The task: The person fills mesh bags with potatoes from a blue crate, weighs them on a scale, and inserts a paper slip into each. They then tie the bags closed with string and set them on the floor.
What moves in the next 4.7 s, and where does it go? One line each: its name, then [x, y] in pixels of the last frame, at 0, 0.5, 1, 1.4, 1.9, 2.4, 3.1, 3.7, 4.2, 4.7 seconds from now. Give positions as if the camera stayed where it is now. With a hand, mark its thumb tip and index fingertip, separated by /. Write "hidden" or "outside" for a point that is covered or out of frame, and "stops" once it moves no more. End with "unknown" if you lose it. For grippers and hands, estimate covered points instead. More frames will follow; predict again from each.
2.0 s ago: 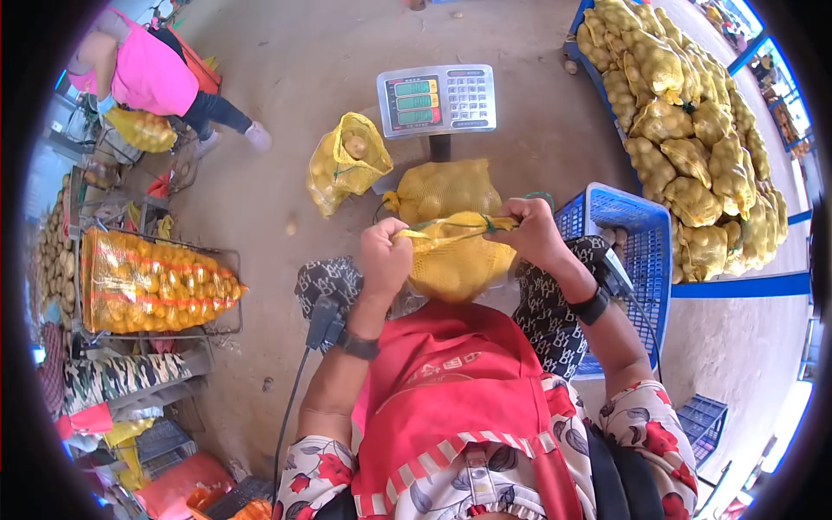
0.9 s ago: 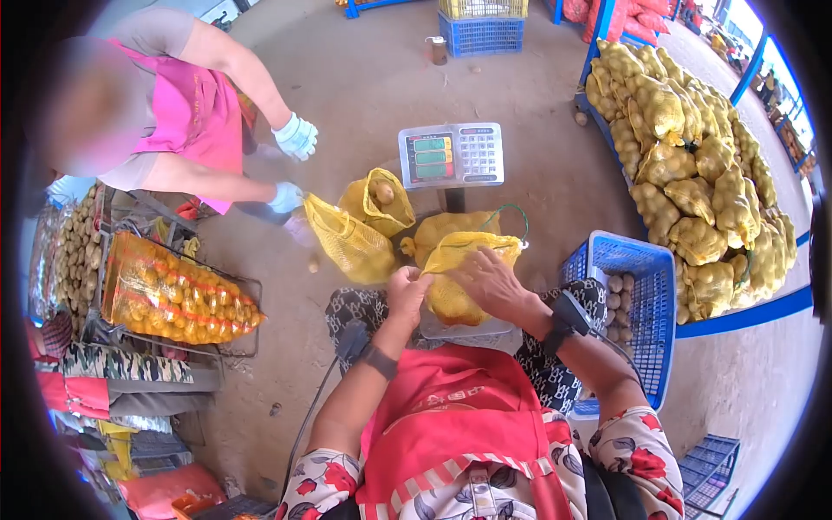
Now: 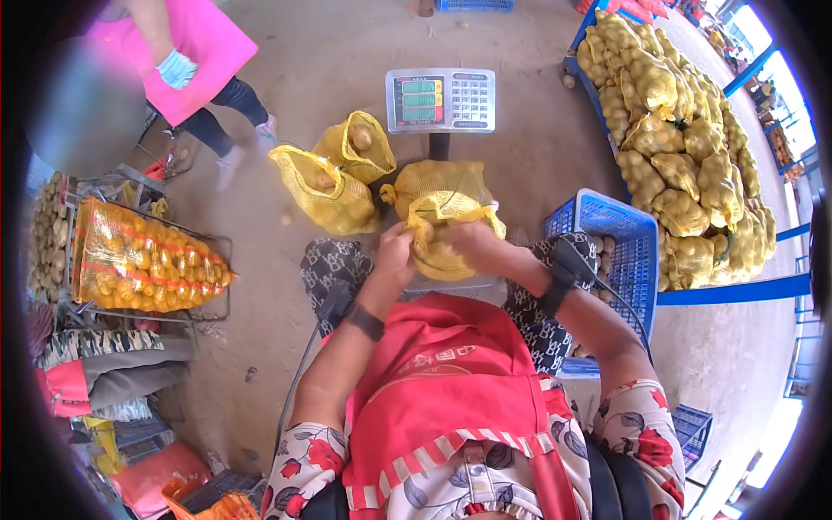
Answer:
yellow mesh bag of potatoes: [450, 237] [439, 220] [441, 227] [442, 233] [457, 227] [450, 238] [447, 235] [453, 236] [440, 233] [431, 225]
large oblong potato: hidden hidden hidden [454, 196] [594, 315] hidden hidden hidden hidden hidden
left hand: [414, 225]/[420, 219] [398, 195]/[402, 195] unknown
right hand: [459, 240]/[450, 237] [428, 227]/[423, 218] [424, 235]/[425, 218] [467, 218]/[467, 183] [603, 296]/[601, 290] [512, 223]/[503, 215] [517, 226]/[507, 189] [606, 316]/[613, 314] [453, 239]/[454, 238] [448, 230]/[450, 224]

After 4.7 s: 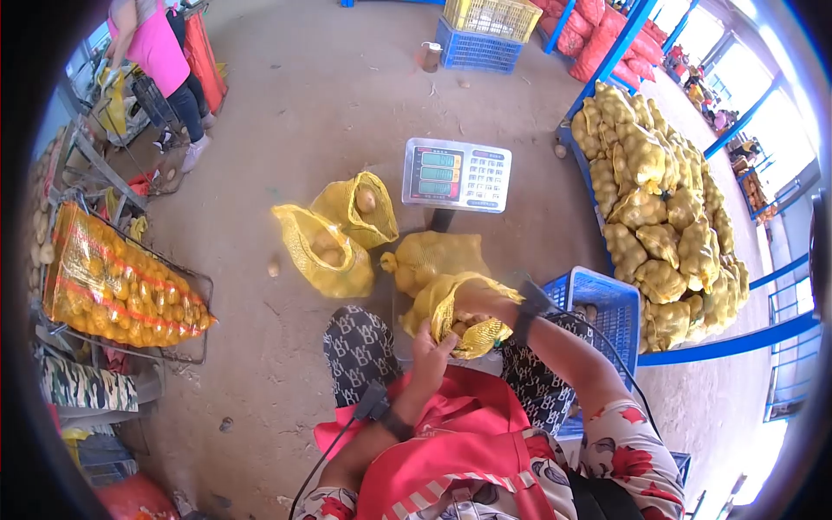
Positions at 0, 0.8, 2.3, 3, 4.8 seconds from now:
yellow mesh bag of potatoes: [459, 313] [468, 316] [482, 323] [460, 311] [470, 312]
left hand: [456, 335]/[449, 316] [457, 326]/[448, 309] [483, 353]/[454, 327] [419, 317]/[418, 312] [409, 293]/[407, 292]
right hand: [462, 311]/[463, 304] [448, 316]/[450, 303] [468, 311]/[471, 310] [472, 310]/[481, 296] [610, 343]/[609, 341]

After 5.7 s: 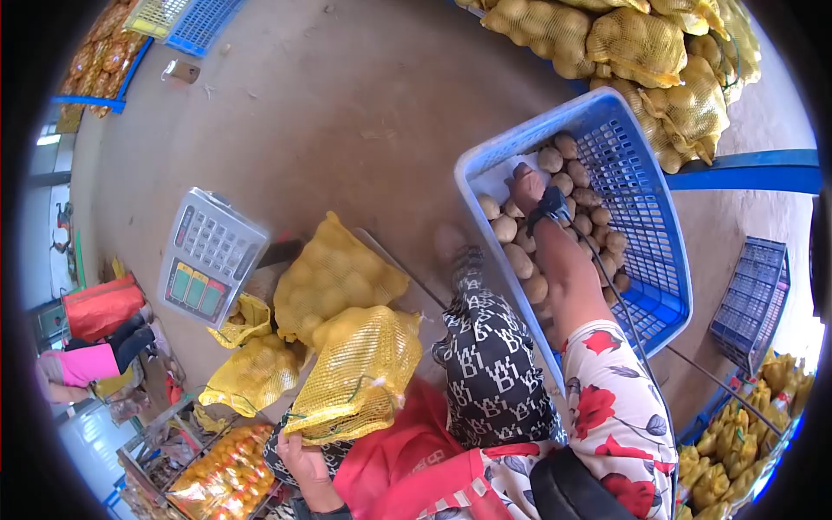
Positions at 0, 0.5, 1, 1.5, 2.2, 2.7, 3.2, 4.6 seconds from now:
yellow mesh bag of potatoes: [358, 370] [360, 372] [350, 390] [327, 442] [318, 457] outside [332, 498] [357, 401]
white paper slip: [507, 179] [511, 174] [551, 239] [338, 397] [313, 456] hidden hidden hidden
left hand: [297, 431]/[293, 418] [302, 431]/[302, 420] [306, 435]/[298, 417] [291, 439]/[297, 438] [274, 447]/[278, 447] outside/[274, 505] [274, 511]/[268, 492] [339, 396]/[344, 393]
right hand: [505, 183]/[517, 175] [514, 174]/[518, 173] [566, 208]/[543, 207] [338, 391]/[349, 385] [348, 459]/[324, 459] outside [288, 459]/[300, 454] [404, 387]/[405, 396]

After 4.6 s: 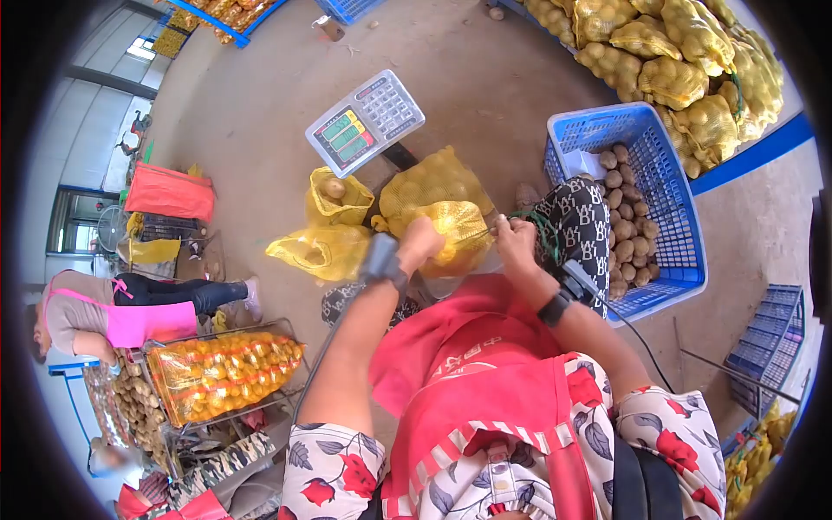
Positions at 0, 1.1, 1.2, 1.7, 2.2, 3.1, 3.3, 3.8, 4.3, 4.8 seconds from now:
yellow mesh bag of potatoes: [451, 238] [445, 238] [453, 243] [444, 243] [446, 235] [436, 240] [444, 232] [442, 241] [438, 240] [448, 266]
left hand: [434, 237]/[436, 241] [432, 237]/[437, 237] [440, 242]/[440, 239] [432, 235]/[428, 235] [435, 236]/[438, 232] [440, 248]/[429, 242] [445, 254]/[433, 237] [435, 258]/[431, 253] [431, 253]/[422, 245] [435, 275]/[427, 271]
right hand: [498, 220]/[494, 234] [455, 232]/[457, 237] [450, 209]/[456, 214] [441, 224]/[446, 217] [446, 244]/[451, 236] [458, 230]/[457, 229] [414, 248]/[411, 250] [441, 223]/[441, 231] [437, 237]/[428, 235] [391, 305]/[389, 307]

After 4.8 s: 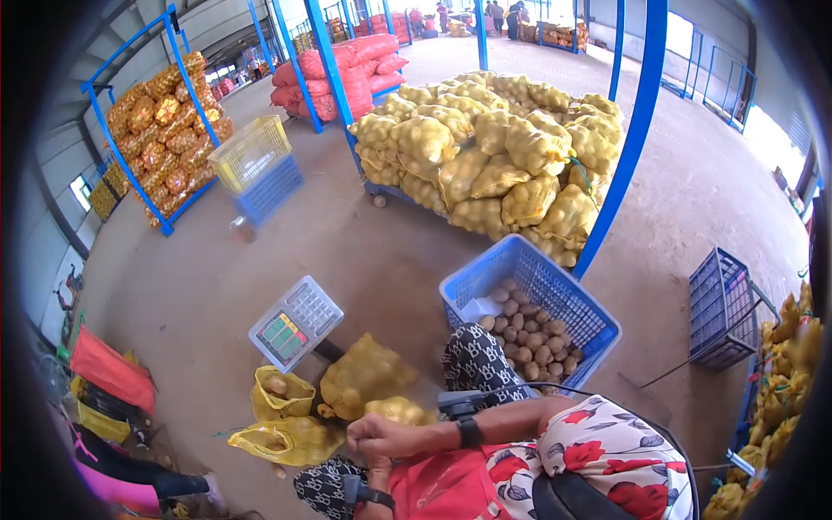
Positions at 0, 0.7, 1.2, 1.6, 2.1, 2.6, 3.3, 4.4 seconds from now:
yellow mesh bag of potatoes: [394, 416] [483, 103] hidden hidden hidden hidden hidden hidden
yellow mesh bag of potatoes: [289, 441] [289, 441] [289, 441] [289, 441] [285, 439] [269, 433] [366, 400] [357, 397]
left hand: [386, 431]/[379, 430] [497, 134]/[483, 106] [290, 417]/[284, 415] [309, 498]/[311, 499] [254, 440]/[255, 440] [212, 420]/[218, 433] [313, 402]/[314, 399] [332, 398]/[315, 397]
right hand: [360, 447]/[359, 449] [591, 100]/[589, 88] [420, 374]/[418, 369] [354, 430]/[356, 430] [302, 430]/[302, 429] [290, 399]/[277, 401] [378, 361]/[371, 360] [355, 370]/[349, 363]

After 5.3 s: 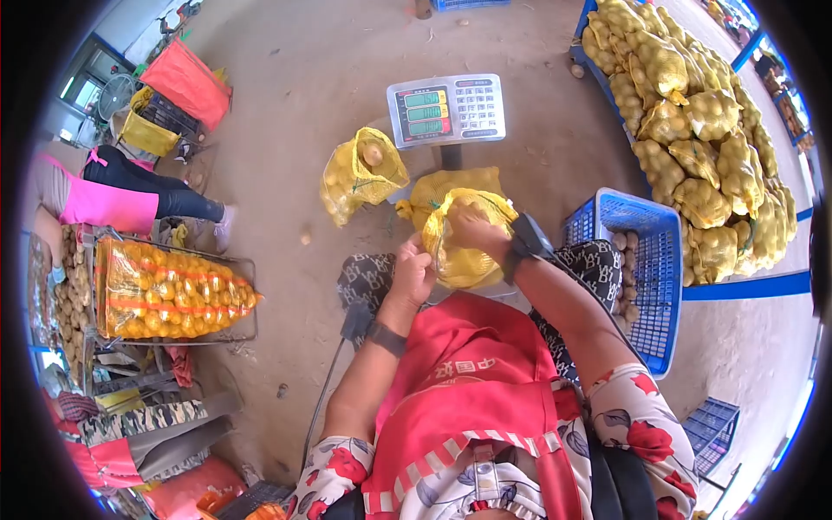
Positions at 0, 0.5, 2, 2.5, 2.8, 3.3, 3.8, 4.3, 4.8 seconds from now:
yellow mesh bag of potatoes: [468, 240] [458, 243] [465, 242] [461, 237] [464, 232] [476, 235] [461, 246] [451, 237] [484, 248]
large pale potato: hidden hidden [457, 220] [490, 228] [554, 228] [641, 256] hidden hidden hidden
left hand: [434, 260]/[439, 231] [428, 258]/[427, 234] [427, 239]/[427, 230] [430, 228]/[426, 226] [425, 213]/[418, 216] [440, 247]/[443, 244] [428, 274]/[431, 277] [417, 255]/[423, 259] [402, 269]/[408, 263]
right hand: [452, 237]/[453, 218] [442, 247]/[458, 220] [454, 231]/[457, 218] [491, 248]/[492, 227] [563, 246]/[544, 216] [641, 257]/[638, 251] [455, 244]/[448, 241] [445, 238]/[451, 234] [462, 254]/[464, 222]

